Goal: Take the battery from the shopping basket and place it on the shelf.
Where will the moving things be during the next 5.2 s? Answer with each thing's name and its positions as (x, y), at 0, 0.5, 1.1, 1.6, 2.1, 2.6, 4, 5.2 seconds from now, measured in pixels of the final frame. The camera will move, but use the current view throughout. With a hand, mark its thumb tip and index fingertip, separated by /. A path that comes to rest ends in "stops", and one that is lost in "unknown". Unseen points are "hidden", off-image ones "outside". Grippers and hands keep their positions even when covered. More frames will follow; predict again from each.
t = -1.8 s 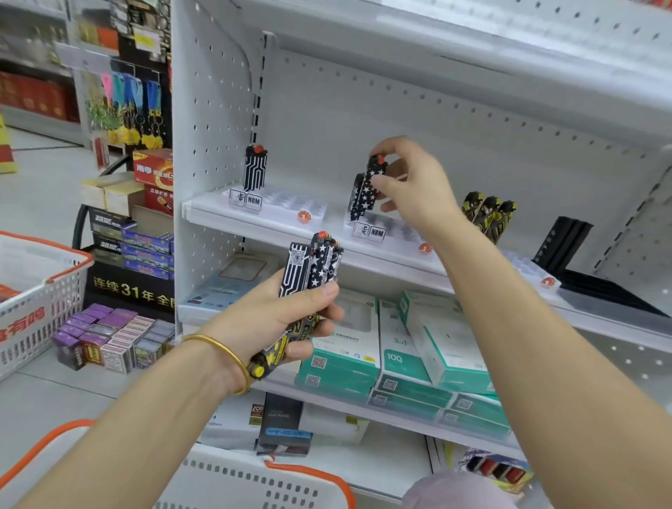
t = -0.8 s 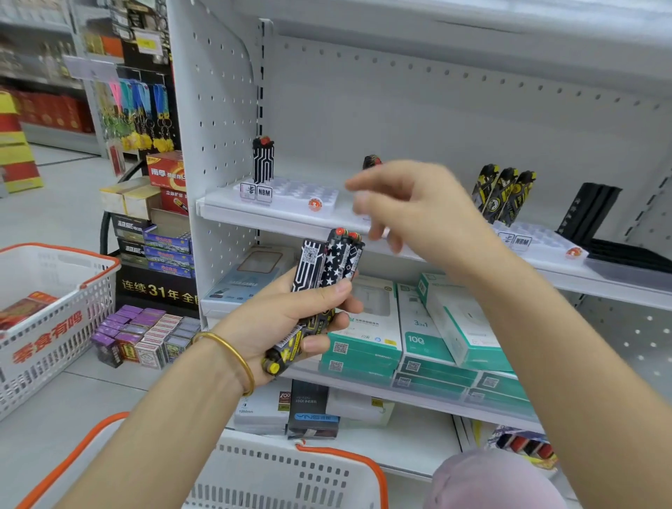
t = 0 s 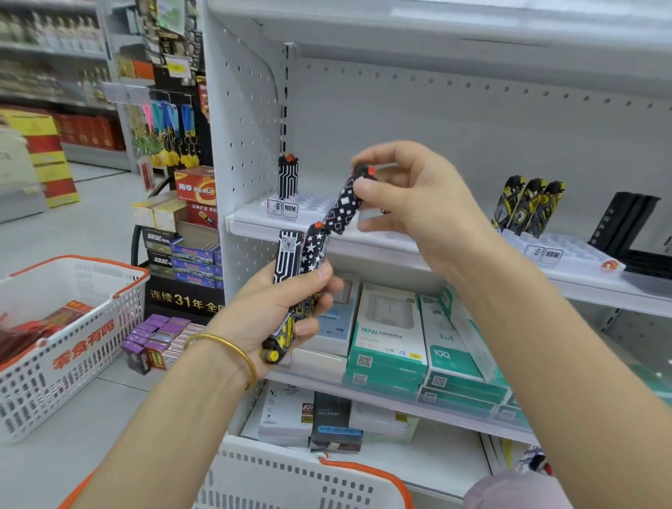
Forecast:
black diamond-patterned lighter: (348, 200) (316, 166) (306, 177) stops
black star-patterned lighter: (313, 250) (284, 246) (288, 244) (290, 241) (407, 180) (400, 192) (388, 183) (388, 183)
black-and-white striped lighter: (288, 258) (259, 253) (262, 250) (264, 251) (313, 276) (336, 292) (358, 275) (288, 171)
yellow-and-black lighter: (281, 337) (253, 332) (257, 327) (259, 327) (297, 353) (315, 365) (301, 343) (272, 321)
left hand: (333, 274)/(333, 267) (302, 268)/(305, 263) (305, 271)/(306, 261) (308, 271)/(306, 256) (357, 295)/(351, 295) (377, 311)/(369, 311) (336, 261)/(349, 280) (291, 261)/(309, 254)
right hand: (354, 189)/(353, 167) (321, 153)/(310, 139) (316, 161)/(300, 156) (283, 198)/(285, 204) (418, 165)/(421, 137) (407, 183)/(400, 161) (367, 286)/(375, 267) (296, 155)/(287, 139)

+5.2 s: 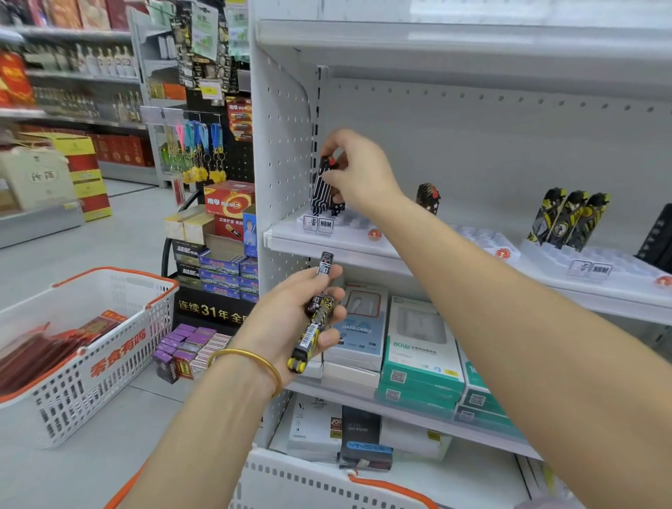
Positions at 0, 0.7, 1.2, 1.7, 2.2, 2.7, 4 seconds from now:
black circuit-patterned lighter: (321, 281) (321, 270) (349, 246) (346, 253) (344, 193) (337, 192) (332, 196)
yellow-and-black lighter: (311, 336) (306, 341) (313, 337) (305, 342) (327, 330) (345, 311) (526, 303)
left hand: (329, 276)/(347, 269) (338, 279)/(340, 255) (332, 260)/(343, 262) (338, 272)/(334, 255) (316, 304)/(331, 270) (343, 293)/(342, 268) (477, 305)/(480, 296)
right hand: (330, 173)/(322, 157) (342, 173)/(313, 148) (357, 243)/(343, 229) (340, 255)/(347, 228) (367, 182)/(346, 165) (360, 171)/(338, 157) (525, 286)/(526, 267)

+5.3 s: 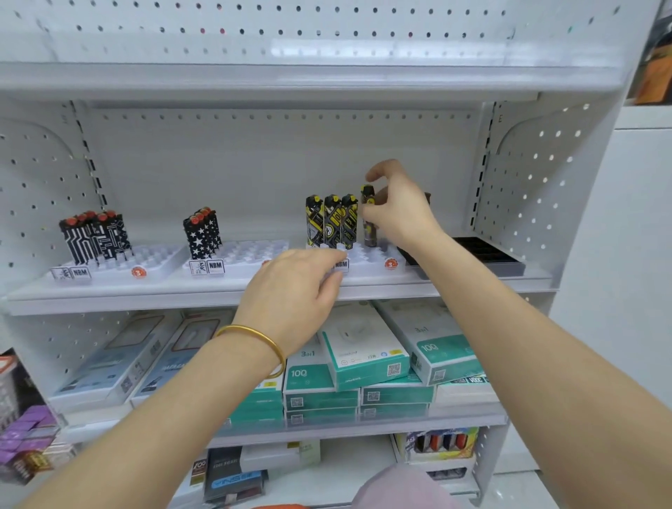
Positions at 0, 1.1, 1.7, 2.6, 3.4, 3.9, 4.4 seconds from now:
left hand: (336, 266)/(345, 245) (280, 360)/(305, 324) outside outside outside outside outside
right hand: (362, 205)/(367, 181) (317, 320)/(305, 300) outside outside outside outside outside

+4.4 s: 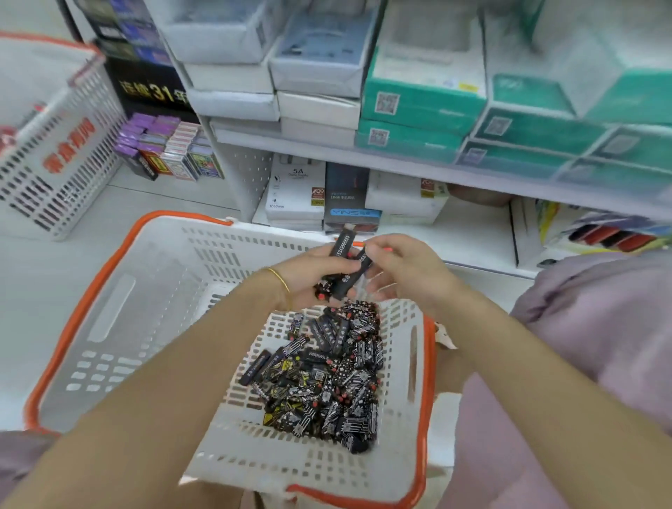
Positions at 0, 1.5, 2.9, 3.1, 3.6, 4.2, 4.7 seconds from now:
slim black lighter: (352, 275) outside outside stops
slim black lighter: (341, 247) hidden outside hidden outside outside outside
right hand: (366, 248)/(362, 249) outside unknown

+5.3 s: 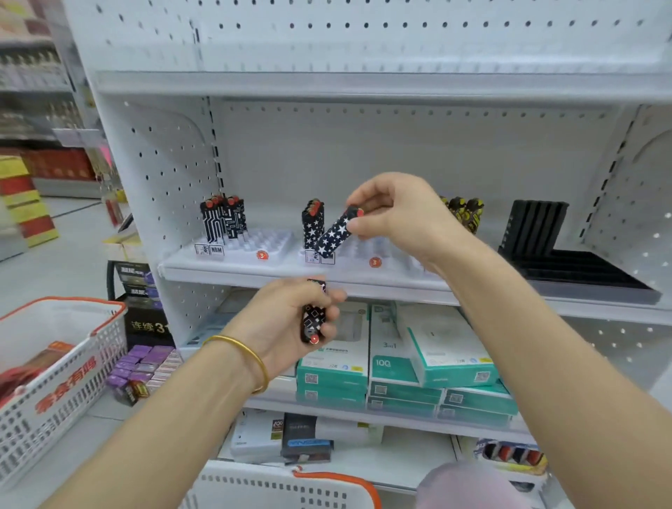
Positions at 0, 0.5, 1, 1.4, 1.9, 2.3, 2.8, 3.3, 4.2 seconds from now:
black star-patterned lighter: (338, 232) (310, 230) (309, 233) (308, 222) (308, 222) (308, 222) (308, 222) (308, 222) hidden
black diamond-patterned lighter: (313, 315) (300, 319) (309, 314) (319, 293) (256, 212) (238, 208) (229, 215) (222, 222) hidden
left hand: (336, 302)/(338, 290) (312, 317)/(323, 293) (321, 314)/(336, 292) (315, 294)/(323, 280) (209, 264)/(230, 246) (205, 298)/(230, 256) (204, 301)/(230, 260) (202, 299)/(230, 260) outside
right hand: (351, 230)/(349, 205) (316, 219)/(302, 204) (312, 214)/(292, 203) (313, 282)/(299, 276) (249, 209)/(244, 183) (241, 196)/(238, 184) (231, 202)/(226, 190) (254, 211)/(239, 214) outside

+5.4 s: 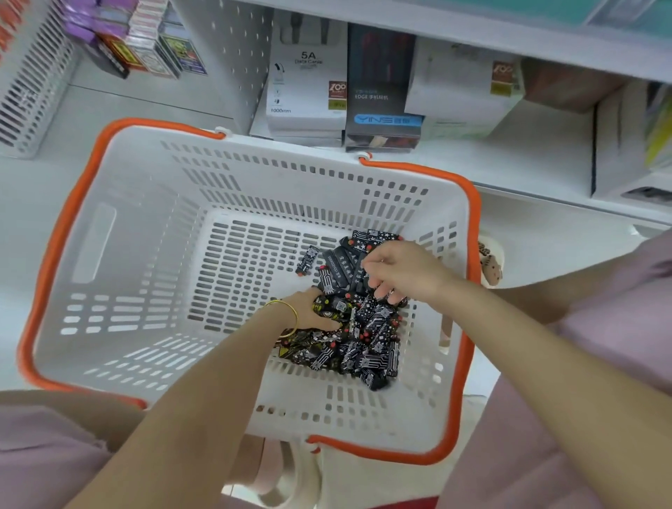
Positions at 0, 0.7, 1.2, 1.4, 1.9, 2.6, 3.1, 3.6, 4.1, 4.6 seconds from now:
bunch of assorted lighters: (333, 310) (329, 299) (363, 194) (384, 135) (384, 115) (382, 138) (415, 148) (455, 88) hidden hidden
slim black lighter: hidden hidden (385, 242) (415, 214) (432, 146) (458, 178) (468, 180) (564, 140) hidden hidden
left hand: (339, 324)/(319, 289) (337, 314)/(318, 274) (421, 209)/(342, 141) (421, 142)/(385, 99) (427, 85)/(397, 83) (433, 131)/(401, 113) (480, 154)/(444, 140) (534, 66)/(485, 71) unknown
right hand: (367, 262)/(360, 264) (365, 253)/(359, 254) (447, 159)/(428, 166) (503, 89)/(417, 123) (452, 126)/(441, 101) (455, 146)/(456, 134) (463, 148)/(453, 107) (569, 141)/(612, 98) unknown

